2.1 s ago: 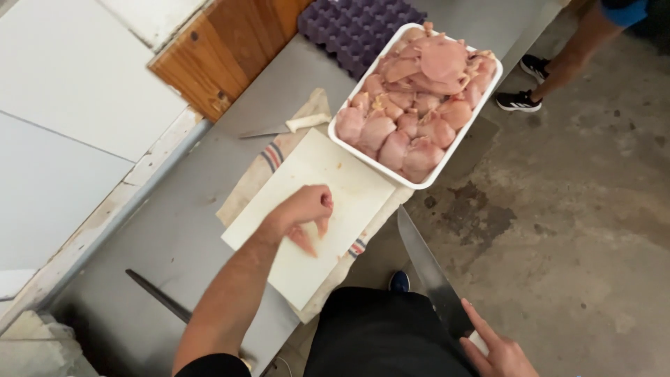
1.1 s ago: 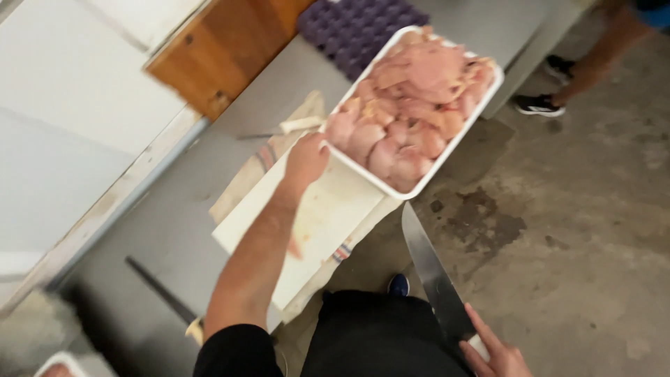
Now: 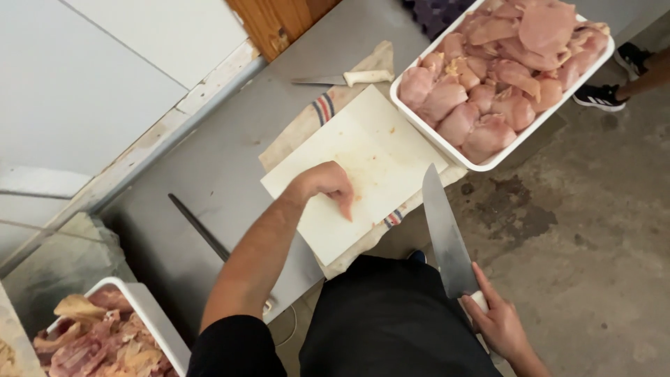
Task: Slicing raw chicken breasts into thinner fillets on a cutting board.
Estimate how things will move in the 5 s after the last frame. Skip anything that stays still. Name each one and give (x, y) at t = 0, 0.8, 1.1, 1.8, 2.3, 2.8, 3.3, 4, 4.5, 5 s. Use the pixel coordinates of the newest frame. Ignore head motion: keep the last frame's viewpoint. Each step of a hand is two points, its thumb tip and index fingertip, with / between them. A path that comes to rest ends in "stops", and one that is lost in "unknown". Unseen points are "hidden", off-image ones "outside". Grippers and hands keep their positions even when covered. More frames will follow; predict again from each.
large white-handled chef's knife: (452, 251) (408, 181) (405, 173) (408, 195) (420, 209) (421, 224) (447, 258) (431, 219) (473, 264) (530, 284)
small raw chicken fillet: (343, 201) (382, 173) (384, 176) (384, 176) (384, 176) (384, 176) (387, 173) (377, 177) (382, 183) (554, 30)
left hand: (345, 211)/(337, 190) (368, 150)/(367, 142) (399, 173)/(380, 148) (417, 183)/(379, 152) (418, 184)/(377, 152) (419, 185)/(377, 153) (392, 159)/(386, 153) (366, 164)/(360, 147) (387, 169)/(380, 174) (559, 3)/(554, 1)
right hand: (467, 297)/(476, 263) (417, 212)/(423, 185) (413, 202)/(417, 176) (420, 226)/(421, 197) (434, 238)/(429, 204) (444, 250)/(435, 219) (475, 286)/(466, 254) (450, 250)/(450, 217) (492, 305)/(495, 269) (539, 335)/(553, 302)

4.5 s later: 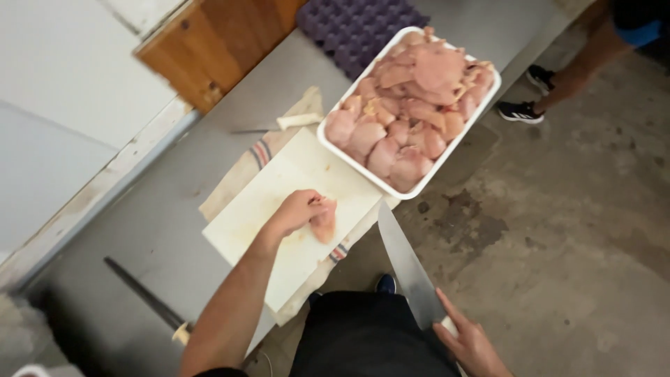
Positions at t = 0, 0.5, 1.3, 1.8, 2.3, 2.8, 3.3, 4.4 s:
large white-handled chef's knife: (417, 287) (471, 299) (490, 281) (474, 283) (452, 264) (407, 270) (348, 252) (283, 220)
small raw chicken fillet: (323, 219) (443, 72) (438, 67) stops
large raw chicken breast: (354, 133) (354, 133) (354, 133) (359, 132) (324, 174) (278, 222) (289, 217) (294, 216)
left hand: (324, 206)/(318, 211) (437, 53)/(434, 52) (370, 139)/(379, 125) (362, 137)/(365, 136) (318, 165)/(323, 165) (247, 213)/(246, 211) (274, 211)/(260, 193) (278, 213)/(263, 204)
right hand: (438, 326)/(438, 289) (485, 349)/(494, 313) (502, 328)/(510, 297) (489, 333)/(496, 298) (465, 318)/(475, 280) (423, 321)/(431, 282) (377, 296)/(373, 256) (303, 243)/(295, 219)

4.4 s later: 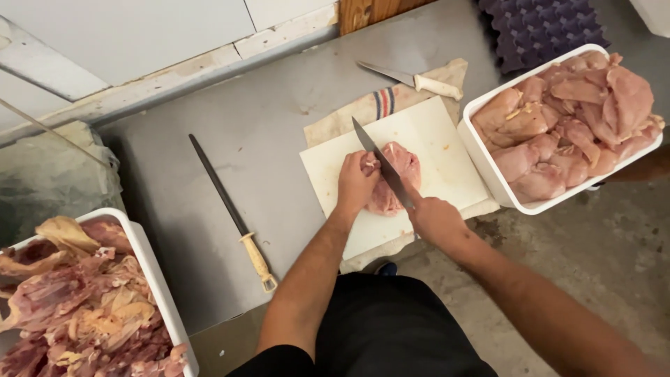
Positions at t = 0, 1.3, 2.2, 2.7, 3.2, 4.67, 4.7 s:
large white-handled chef's knife: (394, 180) (446, 304) (451, 264) (483, 274) (492, 269) (441, 211) (442, 219)
large raw chicken breast: (390, 179) (406, 193) (376, 187) (425, 164) (428, 165) (412, 171) (412, 171)
left hand: (379, 170)/(367, 154) (442, 189)/(430, 180) (375, 183)/(360, 184) (433, 173)/(434, 163) (443, 188)/(445, 156) (406, 177)/(398, 158) (405, 176)/(397, 158)
right hand: (407, 211)/(404, 184) (470, 361)/(471, 319) (472, 318)/(475, 277) (500, 331)/(507, 292) (510, 324)/(514, 286) (456, 252)/(455, 215) (458, 261)/(457, 222)

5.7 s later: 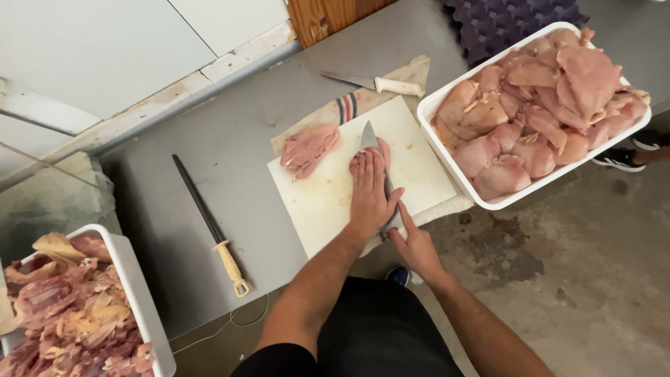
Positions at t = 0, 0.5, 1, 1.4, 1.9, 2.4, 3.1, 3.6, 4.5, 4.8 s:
large white-handled chef's knife: (386, 191) (389, 232) (410, 261) (373, 226) (353, 185) (377, 273) (392, 261) (348, 249) (352, 253) (358, 252)
large raw chicken breast: (375, 168) (375, 169) (368, 173) (361, 175) (369, 172) stops
tapered raw chicken tenderloin: hidden hidden hidden hidden (339, 177) (324, 178) (316, 187) stops
tiny chicken trimming: hidden hidden hidden hidden hidden hidden hidden (302, 225) (303, 224) (243, 239)
left hand: (404, 187)/(379, 157) (401, 182)/(375, 154) (344, 176)/(349, 176) (334, 168)/(333, 183) (333, 176)/(339, 178) (324, 164)/(331, 164) (303, 214)/(304, 210) (303, 226)/(303, 222) (303, 227)/(305, 223) (243, 236)/(246, 226)
right hand: (388, 232)/(397, 201) (404, 266)/(406, 231) (428, 306)/(433, 268) (383, 267)/(394, 233) (357, 224)/(368, 194) (385, 322)/(395, 285) (408, 312)/(416, 272) (379, 283)/(363, 252) (387, 294)/(375, 261) (396, 290)/(378, 252)

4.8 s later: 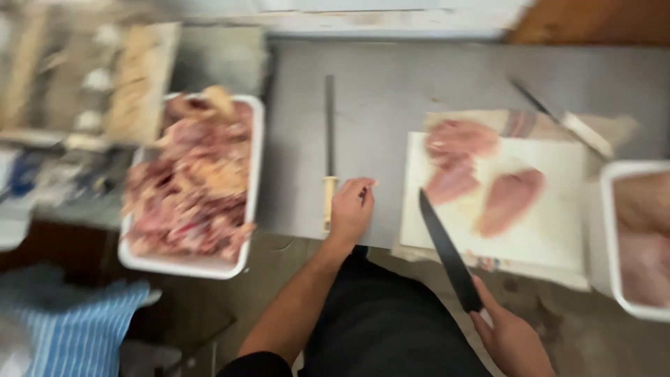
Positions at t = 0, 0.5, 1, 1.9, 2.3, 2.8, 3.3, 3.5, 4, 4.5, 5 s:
large white-handled chef's knife: (454, 266) (433, 252) (509, 277) (548, 363) (555, 348) (530, 242) (539, 226) (533, 232) (513, 246) (487, 271) (481, 316)
large raw chicken breast: (510, 201) (510, 201) (510, 201) (512, 216) (486, 227) (515, 226) (518, 222) (518, 222) (518, 222) (518, 222) (512, 223)
left hand: (367, 189)/(374, 182) (215, 178)/(209, 151) (417, 167)/(422, 148) (509, 227)/(508, 207) (489, 233)/(503, 225) (518, 240)/(535, 222) (532, 263)/(531, 219) (534, 263)/(536, 219) (535, 264)/(537, 217) (528, 266)/(527, 216) (526, 239)/(533, 216)
right hand: (474, 321)/(476, 278) (459, 298)/(457, 255) (507, 339)/(531, 306) outside outside (524, 274)/(525, 279) (532, 247)/(533, 253) (525, 251)/(530, 258) (496, 268)/(508, 282) (474, 291)/(486, 297) (483, 345)/(488, 346)

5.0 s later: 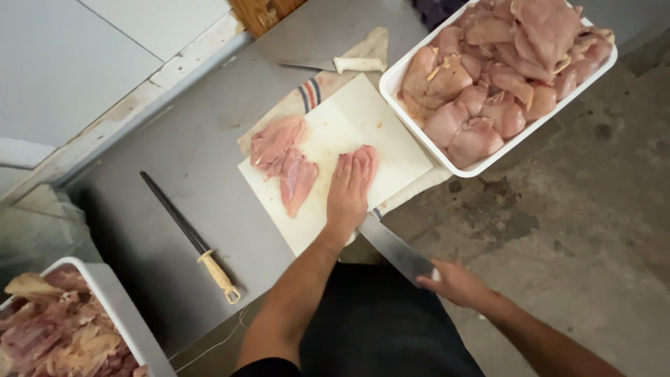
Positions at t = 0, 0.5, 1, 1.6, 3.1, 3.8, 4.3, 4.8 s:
large white-handled chef's knife: (403, 258) (386, 226) (365, 231) (399, 270) (391, 160) (384, 189) (390, 227) (426, 264)
long thin raw chicken slice: hidden (319, 185) (321, 187) (307, 146) (329, 135) stops
left hand: (371, 181)/(360, 160) (307, 176)/(306, 168) (307, 178)/(323, 184) (310, 122)/(297, 161) (394, 186)/(368, 154) (399, 188)/(369, 151) (399, 187)/(368, 152) (342, 169)/(344, 156)
right hand: (417, 280)/(426, 274) (400, 259)/(407, 251) (379, 269)/(393, 266) (411, 313)/(427, 315) (392, 182)/(404, 190) (387, 215)/(404, 207) (389, 248)/(406, 237) (447, 292)/(450, 286)

